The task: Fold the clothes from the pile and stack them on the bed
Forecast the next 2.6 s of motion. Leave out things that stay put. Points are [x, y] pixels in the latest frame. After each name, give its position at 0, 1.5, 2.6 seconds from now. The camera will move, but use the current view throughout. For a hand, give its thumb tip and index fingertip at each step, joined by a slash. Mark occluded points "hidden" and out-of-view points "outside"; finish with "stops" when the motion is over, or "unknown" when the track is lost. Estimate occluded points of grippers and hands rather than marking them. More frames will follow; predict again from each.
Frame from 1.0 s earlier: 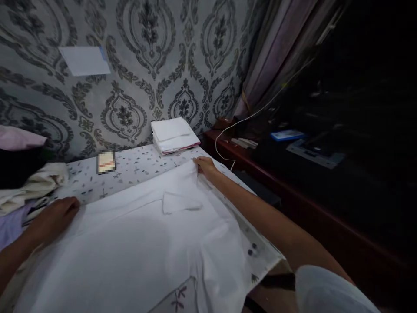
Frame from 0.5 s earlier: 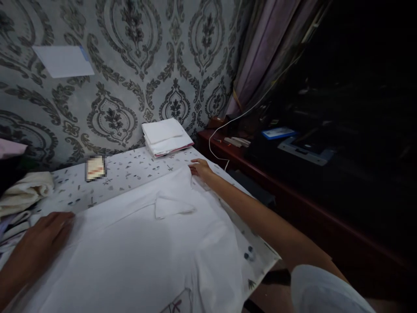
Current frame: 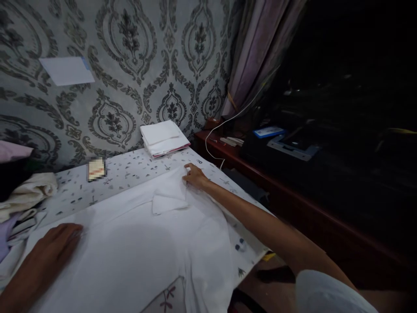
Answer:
white T-shirt: [140, 239] [147, 251] [133, 247]
right hand: [184, 178]/[183, 168] [187, 215]/[184, 216] [144, 201]/[138, 193]

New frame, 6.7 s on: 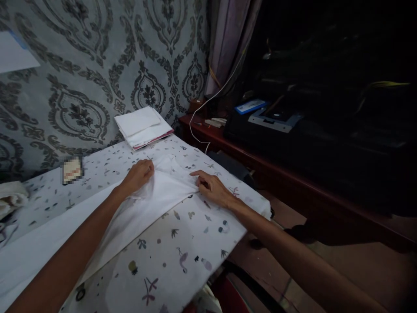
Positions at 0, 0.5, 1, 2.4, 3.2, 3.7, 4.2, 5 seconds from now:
white T-shirt: [121, 217] [120, 219] [106, 219] [99, 224] [99, 222] [109, 219] [120, 214] [115, 217]
left hand: [152, 171]/[153, 173] [149, 170]/[149, 172] [142, 171]/[137, 174] [151, 196]/[152, 182] [141, 176]/[144, 175] [143, 204]/[146, 188] [43, 268]/[48, 259] outside/[8, 283]
right hand: [199, 186]/[188, 178] [194, 178]/[187, 173] [172, 185]/[168, 185] [177, 186]/[173, 173] [196, 187]/[197, 188] [180, 188]/[175, 182] [145, 189]/[143, 180] [140, 185]/[142, 174]

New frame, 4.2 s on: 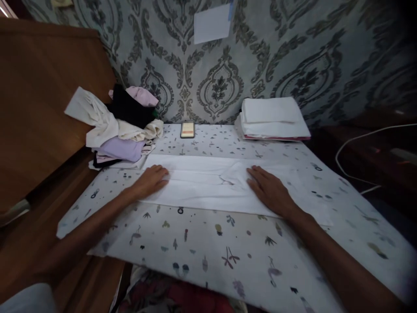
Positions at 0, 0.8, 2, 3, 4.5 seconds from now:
left hand: [169, 181]/[169, 177] [151, 176]/[150, 174] [212, 214]/[223, 206] [159, 185]/[162, 168] [149, 157]/[155, 153]
right hand: [249, 181]/[247, 171] [245, 174]/[247, 165] [230, 183]/[226, 184] [215, 181]/[215, 169] [137, 206]/[140, 198]

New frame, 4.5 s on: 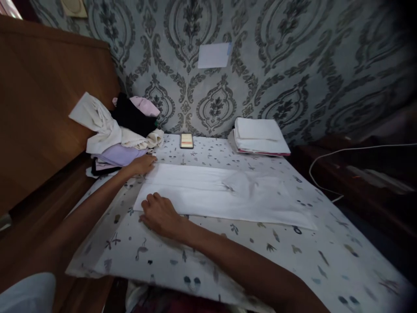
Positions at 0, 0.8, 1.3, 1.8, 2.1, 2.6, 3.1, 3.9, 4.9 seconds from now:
white T-shirt: [218, 193] [237, 194] [239, 195] [245, 194] [239, 195] [242, 193] [241, 194] stops
left hand: [152, 165]/[156, 161] [199, 155]/[200, 151] [220, 172]/[215, 168] unknown
right hand: [142, 216]/[145, 208] [207, 205]/[206, 201] [234, 204]/[231, 205] [239, 215]/[234, 208] [231, 204]/[232, 207] [242, 208]/[231, 201] [246, 208]/[240, 200] [216, 178]/[216, 170] [215, 178]/[214, 171]

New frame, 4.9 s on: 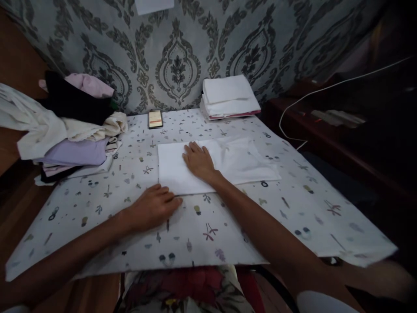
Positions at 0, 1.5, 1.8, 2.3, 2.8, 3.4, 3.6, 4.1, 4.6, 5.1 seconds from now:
white T-shirt: [212, 165] [212, 168] [215, 167] [211, 166] [209, 168] [239, 159] [246, 156] [251, 162] [258, 156] [254, 155]
left hand: [172, 200]/[178, 197] [144, 219]/[153, 206] [145, 176]/[146, 179] [157, 146]/[156, 144] [165, 147]/[158, 149] [200, 111]/[199, 109] [243, 107]/[237, 109] [263, 126]/[256, 127] [250, 167]/[245, 167] [236, 177]/[234, 182]
right hand: [184, 154]/[185, 146] [185, 155]/[184, 148] [186, 153]/[184, 148] [194, 196]/[191, 193] [172, 204]/[174, 191] [226, 172]/[226, 172] [266, 167]/[268, 169] [285, 170]/[290, 168] [288, 183]/[289, 179] [244, 182]/[240, 187]

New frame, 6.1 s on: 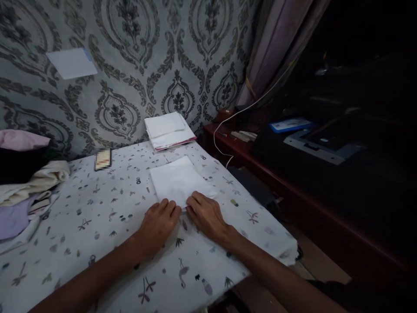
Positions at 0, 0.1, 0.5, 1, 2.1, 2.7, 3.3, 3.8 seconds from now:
white T-shirt: [179, 181] [179, 181] [178, 180] [180, 182] [183, 191] [177, 188] [184, 188] [175, 192]
left hand: [168, 216]/[176, 218] [167, 217]/[177, 220] [192, 205]/[190, 203] [194, 201]/[194, 204] [188, 156]/[186, 157] [152, 167]/[149, 170] [175, 202]/[172, 202] [157, 193]/[155, 190]
right hand: [190, 203]/[189, 208] [192, 205]/[190, 209] [209, 205]/[206, 202] [220, 204]/[218, 202] [197, 212]/[198, 193] [191, 180]/[188, 175] [176, 171]/[175, 167] [186, 174]/[187, 173]

